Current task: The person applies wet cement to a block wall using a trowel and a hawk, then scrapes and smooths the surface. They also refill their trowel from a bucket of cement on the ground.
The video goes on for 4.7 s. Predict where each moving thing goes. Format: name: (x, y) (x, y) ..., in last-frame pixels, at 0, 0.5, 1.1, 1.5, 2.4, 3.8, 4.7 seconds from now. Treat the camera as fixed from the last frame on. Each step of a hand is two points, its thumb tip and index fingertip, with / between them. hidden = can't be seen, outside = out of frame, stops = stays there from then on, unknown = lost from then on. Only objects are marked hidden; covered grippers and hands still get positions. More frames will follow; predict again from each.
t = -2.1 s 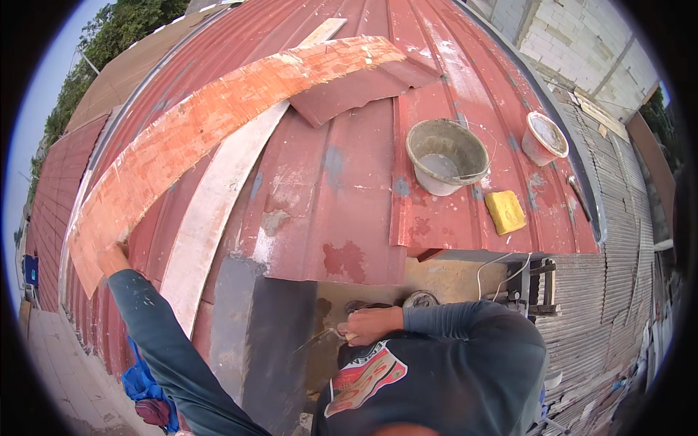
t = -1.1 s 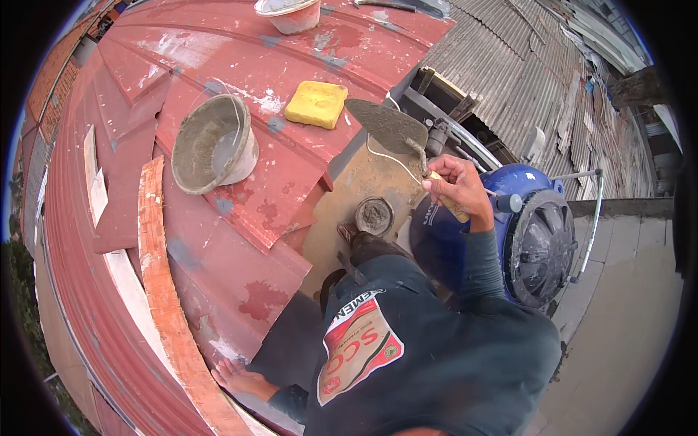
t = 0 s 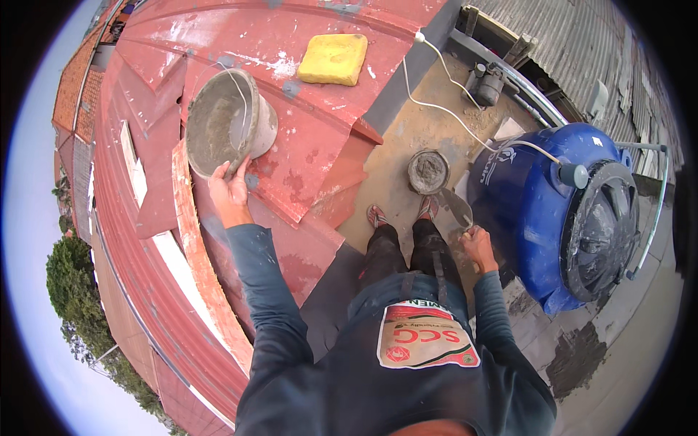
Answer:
steel trowel with wooden handle: (460, 213) (473, 205) (482, 226) (476, 217) (480, 234) (507, 200) (443, 182)
cement-stained pale bucket with wire handle: (230, 123) (279, 101) (438, 174) (420, 192) (437, 171) (419, 188) (429, 169)
left hand: (225, 162)/(218, 155) (272, 168)/(241, 150) (412, 210)/(398, 195) (402, 221)/(391, 205) (413, 200)/(402, 184) (395, 218)/(384, 202) (408, 203)/(393, 193)
right hand: (462, 237)/(469, 235) (473, 231)/(481, 227) (475, 244)/(482, 244) (473, 240)/(480, 238) (482, 250)/(490, 250) (491, 238)/(500, 233) (447, 207)/(455, 202)

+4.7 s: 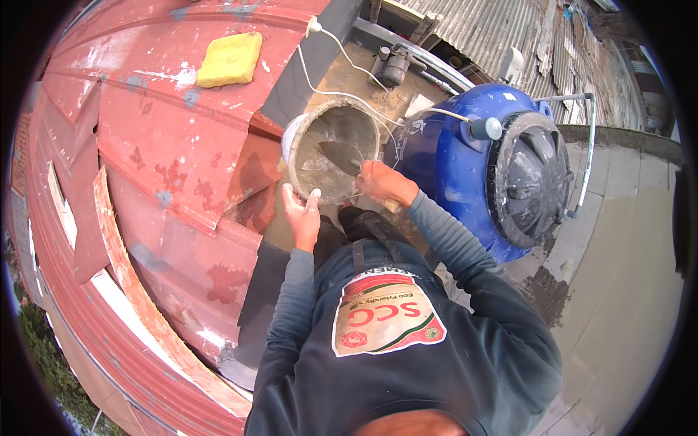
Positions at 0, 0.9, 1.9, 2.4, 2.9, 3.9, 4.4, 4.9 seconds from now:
steel trowel with wooden handle: (349, 162) (345, 162) (366, 166) (399, 178) (386, 178) (353, 167) (346, 172) (347, 169)
cement-stained pale bucket with wire handle: (332, 152) (337, 159) (333, 171) (311, 184) (204, 127) (151, 145) stops
left hand: (318, 190)/(302, 183) (319, 193)/(303, 189) (313, 203)/(299, 197) (296, 222)/(284, 216) (193, 208)/(178, 191) (323, 247)/(312, 241) (314, 264)/(300, 259) (317, 255)/(303, 251)
right hand: (358, 185)/(366, 179) (377, 169)/(379, 167) (382, 200)/(387, 192) (401, 205)/(407, 201) (389, 201)/(394, 198) (360, 170)/(363, 168) (350, 178)/(351, 185) (355, 184)/(354, 188)

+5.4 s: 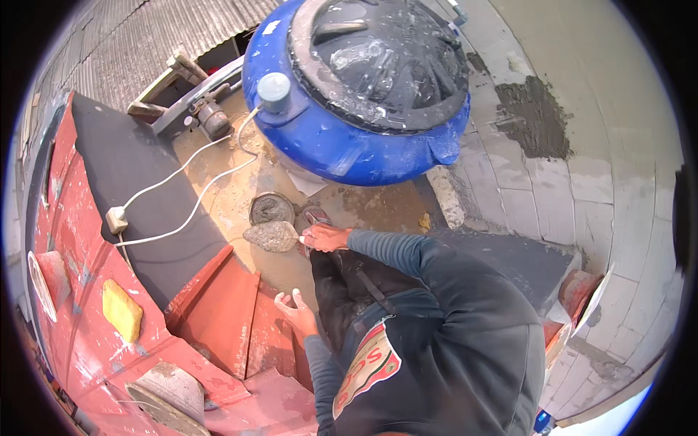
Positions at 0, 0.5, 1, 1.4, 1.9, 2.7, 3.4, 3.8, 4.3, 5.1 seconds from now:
steel trowel with wooden handle: (280, 237) (368, 229) (491, 185) (510, 137) (578, 101) (525, 100) (527, 105) (515, 90) (529, 93) (506, 85)
left hand: (295, 290)/(284, 294) (273, 239)/(260, 239) (392, 44)/(368, 32) (391, 45)/(366, 35) (391, 45)/(365, 34) (387, 48)/(360, 36) (389, 49)/(362, 36) (385, 51)/(359, 37) (385, 54)/(363, 40) (395, 48)/(371, 36)
right hand: (303, 240)/(312, 243) (393, 240)/(390, 247) (511, 207)/(505, 221) (530, 149)/(523, 164) (591, 116)/(584, 122) (527, 120)/(527, 120) (528, 127)/(530, 126) (512, 113)/(515, 112) (525, 117)/(531, 115) (511, 114)/(516, 108)

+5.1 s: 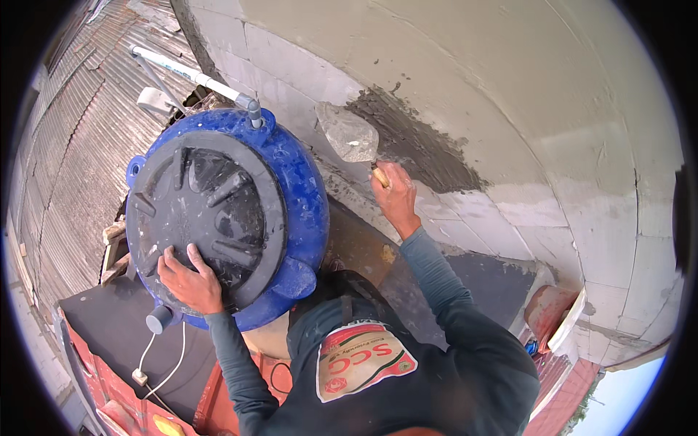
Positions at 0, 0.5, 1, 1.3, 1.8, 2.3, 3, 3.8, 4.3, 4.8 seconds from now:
steel trowel with wooden handle: (356, 141) (396, 121) (409, 136) (406, 132) (403, 133) (384, 165) (412, 161) (435, 155) (389, 133) (398, 166)
right hand: (376, 176)/(380, 163) (395, 150)/(400, 146) (410, 173)/(414, 167) (405, 166)/(410, 162) (407, 177)/(417, 167) (399, 199)/(404, 189) (415, 193)/(420, 185) (429, 193)/(434, 187) (392, 168)/(399, 165) (398, 196)/(404, 188)

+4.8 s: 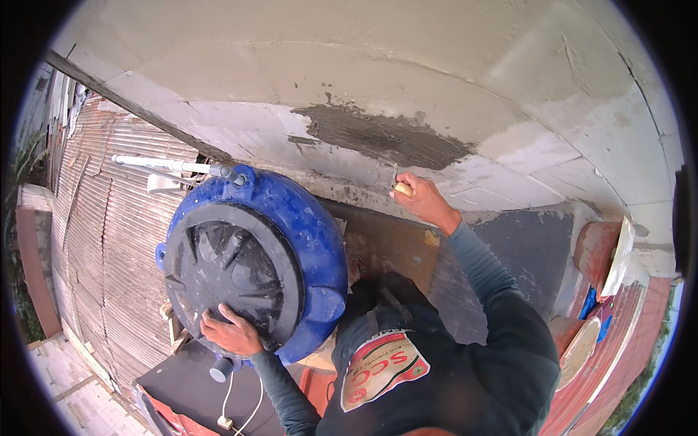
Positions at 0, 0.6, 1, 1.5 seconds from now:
steel trowel with wooden handle: (382, 163) (312, 137) (357, 145) (402, 145)
right hand: (392, 193)/(398, 182) (344, 155)/(341, 166) (393, 162)/(389, 173) (435, 176)/(438, 172)

